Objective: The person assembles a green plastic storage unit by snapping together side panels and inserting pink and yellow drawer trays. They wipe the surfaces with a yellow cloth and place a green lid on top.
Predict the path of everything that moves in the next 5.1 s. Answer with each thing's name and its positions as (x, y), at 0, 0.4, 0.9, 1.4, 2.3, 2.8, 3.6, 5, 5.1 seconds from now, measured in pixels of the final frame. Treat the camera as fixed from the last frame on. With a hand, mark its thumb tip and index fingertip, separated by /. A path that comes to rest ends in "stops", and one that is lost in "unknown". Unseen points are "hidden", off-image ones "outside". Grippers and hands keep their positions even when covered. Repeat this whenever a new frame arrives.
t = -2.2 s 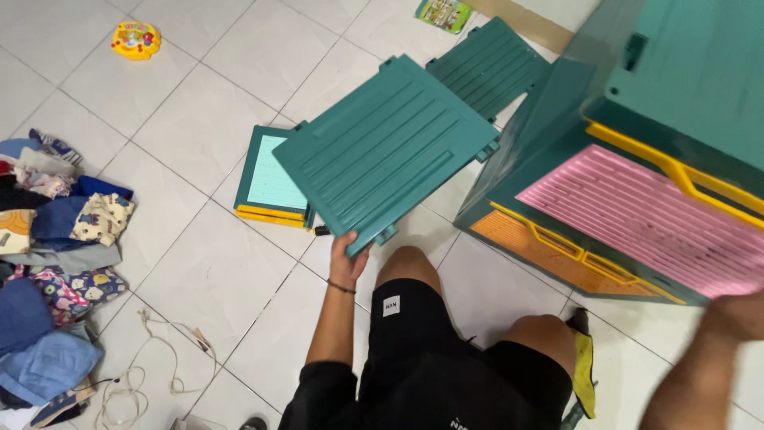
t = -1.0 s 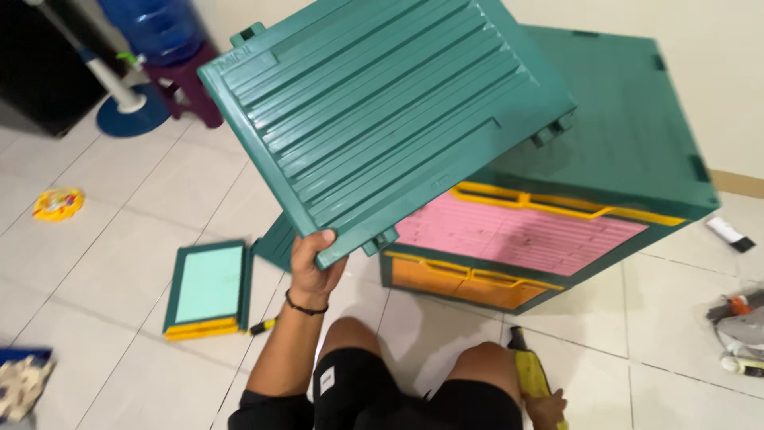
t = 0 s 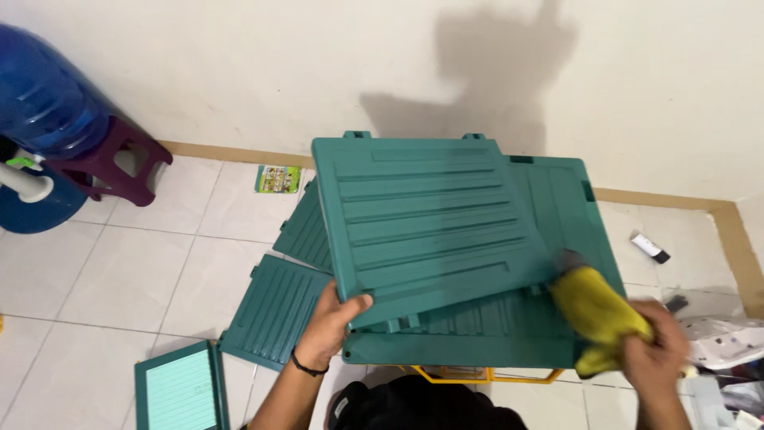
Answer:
green ribbed plastic panel: (427, 227) (421, 211) (435, 203) (455, 169) (444, 173) (440, 174) (441, 178) (445, 180) (447, 174)
yellow and gray cloth: (594, 313) (542, 281) (546, 287) (562, 256) (440, 250) (509, 245) (470, 271) (544, 216) (556, 215)
left hand: (367, 298)/(361, 267) (363, 301)/(318, 245) (366, 292)/(376, 251) (380, 248)/(332, 207) (403, 280)/(379, 235) (409, 289)/(374, 234) (399, 288)/(375, 234) (407, 305)/(362, 238) (412, 302)/(351, 215)
right hand: (635, 331)/(632, 309) (537, 286)/(526, 262) (544, 291)/(535, 259) (557, 256)/(552, 223) (402, 267)/(397, 239) (459, 249)/(462, 222) (426, 264)/(423, 241) (497, 206)/(497, 196) (514, 209)/(515, 193)

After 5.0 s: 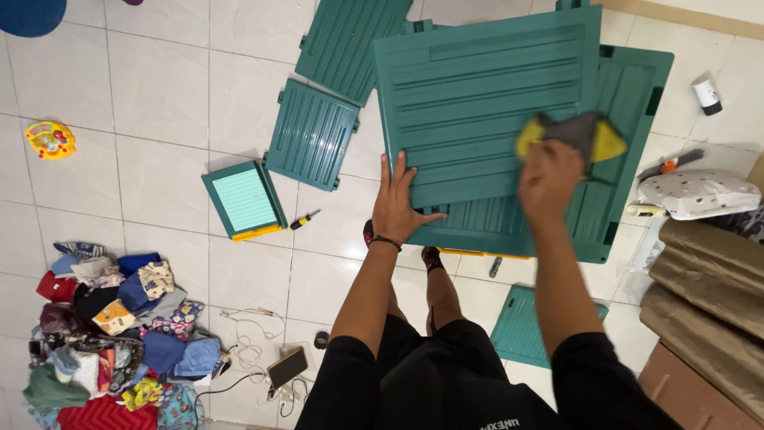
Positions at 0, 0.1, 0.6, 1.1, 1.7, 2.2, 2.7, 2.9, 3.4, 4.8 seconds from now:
green ribbed plastic panel: (487, 110) (489, 113) (494, 107) (487, 116) (488, 112) (489, 109) (489, 117) (493, 119) (494, 109) (507, 131)
yellow and gray cloth: (571, 140) (582, 140) (446, 150) (515, 135) (580, 81) (432, 54) (572, 40) (453, 50) (431, 115) (554, 147)
left hand: (442, 222)/(409, 168) (445, 222)/(401, 159) (430, 199)/(394, 160) (442, 201)/(410, 157) (448, 207)/(401, 140) (448, 206)/(412, 144) (447, 208)/(410, 143) (448, 210)/(407, 145) (437, 190)/(382, 130) (459, 222)/(406, 153)
right hand: (526, 155)/(529, 147) (540, 158)/(546, 146) (422, 191)/(419, 179) (476, 165)/(478, 141) (544, 87)/(557, 57) (405, 84)/(400, 59) (533, 44)/(545, 12) (424, 80)/(420, 50) (409, 167)/(395, 147) (517, 173)/(528, 158)

